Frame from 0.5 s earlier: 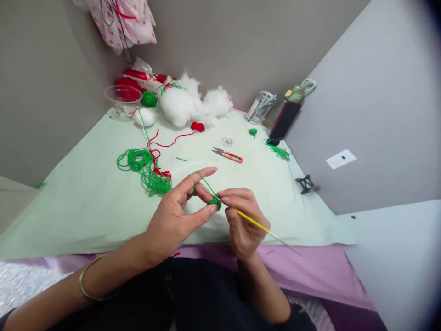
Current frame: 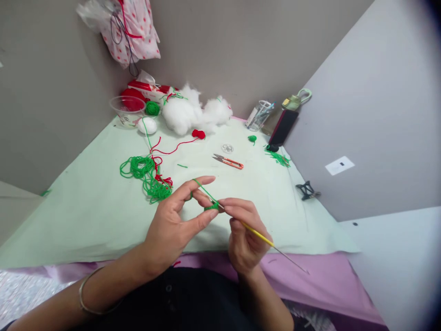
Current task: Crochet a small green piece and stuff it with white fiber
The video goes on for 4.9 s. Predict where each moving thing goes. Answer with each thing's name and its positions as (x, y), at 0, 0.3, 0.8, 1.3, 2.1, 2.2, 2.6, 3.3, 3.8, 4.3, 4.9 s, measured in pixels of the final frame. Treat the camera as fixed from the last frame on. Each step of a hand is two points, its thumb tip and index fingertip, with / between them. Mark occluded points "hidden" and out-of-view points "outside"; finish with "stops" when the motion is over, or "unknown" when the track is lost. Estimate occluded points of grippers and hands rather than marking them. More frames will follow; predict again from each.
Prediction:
yellow-handled crochet hook: (255, 233) (255, 242) (261, 237) (260, 219) (251, 259) (250, 258) (267, 221) (256, 197) (255, 202) (259, 204) (263, 226)
small green crochet piece: (212, 207) (211, 206) (208, 202) (214, 208) (208, 203) (209, 203) (207, 207) (207, 218) (216, 213) (208, 210) (205, 208)
left hand: (217, 207)/(216, 187) (212, 210)/(213, 197) (212, 202)/(209, 178) (217, 209)/(215, 181) (210, 203)/(214, 187) (212, 203)/(214, 183) (214, 203)/(216, 182) (212, 214)/(227, 189) (221, 210)/(221, 183) (215, 211)/(218, 184) (210, 209)/(215, 196)
right hand: (232, 218)/(225, 210) (231, 220)/(223, 215) (239, 223)/(232, 214) (239, 210)/(229, 206) (225, 226)/(214, 218) (220, 224)/(209, 215) (242, 213)/(230, 206) (247, 196)/(237, 201) (241, 201)/(232, 202) (247, 203)/(234, 205) (239, 217)/(226, 212)

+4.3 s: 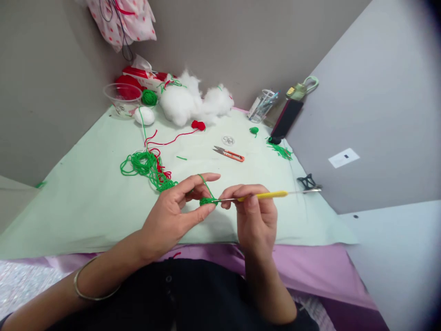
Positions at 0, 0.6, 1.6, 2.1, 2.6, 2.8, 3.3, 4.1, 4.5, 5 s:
yellow-handled crochet hook: (262, 196) (266, 219) (263, 196) (257, 212) (253, 189) (252, 186) (265, 203) (230, 226) (229, 230) (263, 201)
small green crochet piece: (208, 202) (206, 201) (209, 202) (209, 200) (213, 205) (211, 204) (208, 199) (203, 189) (205, 190) (204, 197)
left hand: (215, 203)/(218, 176) (210, 202)/(216, 188) (214, 196)/(218, 174) (215, 189)/(220, 179) (219, 203)/(221, 178) (216, 202)/(221, 178) (210, 199)/(217, 180) (200, 192)/(219, 180) (210, 190)/(209, 167) (208, 197)/(214, 181)
right hand: (249, 195)/(235, 198) (240, 210)/(227, 205) (248, 195)/(237, 194) (233, 200)/(227, 193) (241, 189)/(231, 190) (245, 184)/(234, 188) (241, 200)/(228, 198) (214, 206)/(201, 201) (209, 205)/(199, 198) (247, 196)/(236, 194)

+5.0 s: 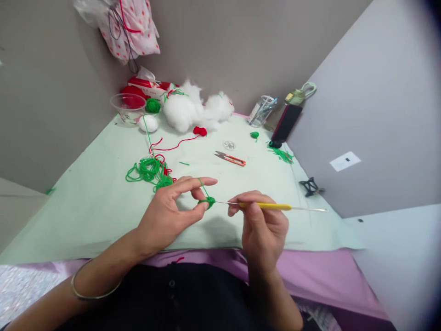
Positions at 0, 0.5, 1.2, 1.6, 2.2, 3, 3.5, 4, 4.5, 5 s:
yellow-handled crochet hook: (265, 206) (256, 205) (260, 205) (252, 201) (250, 195) (252, 240) (261, 224) (258, 200) (263, 220) (232, 253)
small green crochet piece: (207, 202) (216, 206) (220, 208) (217, 211) (213, 208) (207, 202) (207, 201) (215, 206) (209, 204) (218, 203)
left hand: (211, 202)/(217, 186) (222, 202)/(224, 177) (223, 206)/(226, 181) (226, 217)/(226, 182) (219, 210)/(224, 183) (211, 206)/(222, 193) (215, 196)/(218, 180) (218, 205)/(222, 185) (209, 204)/(219, 188) (219, 203)/(222, 183)
right hand: (248, 201)/(238, 199) (236, 200)/(227, 197) (241, 198)/(232, 197) (238, 201)/(230, 200) (244, 193)/(235, 195) (224, 218)/(212, 214) (233, 210)/(226, 203) (239, 195)/(229, 195) (234, 211)/(223, 207) (217, 215)/(208, 210)

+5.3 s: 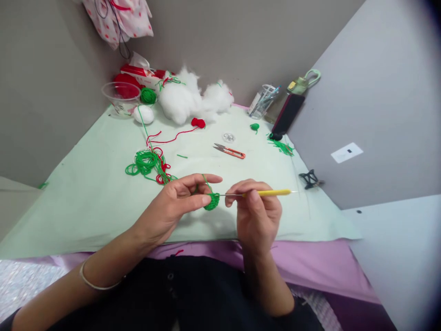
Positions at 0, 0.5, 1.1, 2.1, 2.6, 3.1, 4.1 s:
yellow-handled crochet hook: (266, 193) (243, 230) (255, 185) (265, 199) (256, 218) hidden (243, 222)
small green crochet piece: (212, 201) (211, 202) (215, 200) (206, 199) (200, 194) (210, 198) (209, 200)
right hand: (247, 191)/(234, 192) (226, 200)/(216, 194) (239, 184)/(230, 187) (241, 197)/(228, 198) (223, 206)/(211, 204) unknown

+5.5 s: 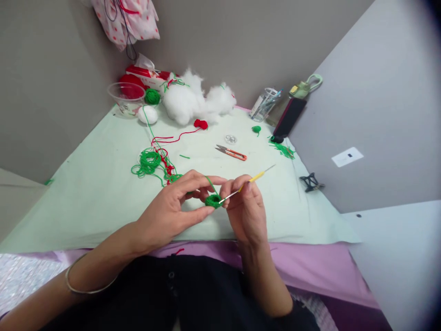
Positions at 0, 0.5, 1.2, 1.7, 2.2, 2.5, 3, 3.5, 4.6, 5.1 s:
yellow-handled crochet hook: (251, 181) (290, 171) (283, 177) (284, 187) (281, 206) (266, 206) (272, 193) (265, 231) (260, 231) (275, 198)
small green crochet piece: (214, 200) (292, 218) (260, 212) (239, 206) (229, 204) (224, 205) (215, 199) (208, 195) (213, 192) (211, 196)
loose tangle of green yarn: (150, 164) (164, 166) (151, 166) stops
left hand: (215, 206)/(227, 185) (178, 171)/(181, 171) (214, 184)/(228, 164) (228, 186)/(236, 191) (227, 205)/(230, 166) (221, 201)/(228, 166) (224, 199)/(224, 169) (216, 195)/(220, 166) (221, 193)/(221, 166) (219, 190)/(221, 167)
right hand: (248, 180)/(235, 192) (302, 175)/(293, 192) (286, 174)/(271, 187) (276, 187)/(260, 192) (258, 198)/(246, 193) (240, 199)/(234, 194) (256, 191)/(244, 191) (236, 211)/(224, 206) (229, 205)/(221, 198) (252, 193)/(244, 191)

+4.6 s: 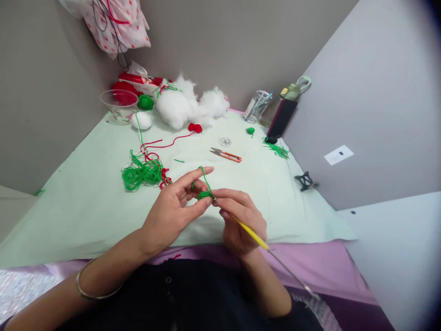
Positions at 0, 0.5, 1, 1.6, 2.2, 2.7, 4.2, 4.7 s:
yellow-handled crochet hook: (252, 234) (265, 200) (257, 194) (249, 187) (263, 196) (239, 258) (257, 193) (252, 199)
small green crochet piece: (205, 196) (203, 201) (208, 206) (210, 204) (208, 204) (207, 200) (211, 207) (212, 208)
left hand: (213, 197)/(213, 169) (210, 194)/(213, 171) (215, 192)/(218, 174) (212, 199)/(221, 178) (213, 206)/(219, 180) (208, 199)/(217, 186) (218, 204)/(219, 173) (222, 209)/(224, 180)
right hand: (221, 209)/(212, 203) (244, 196)/(234, 194) unknown

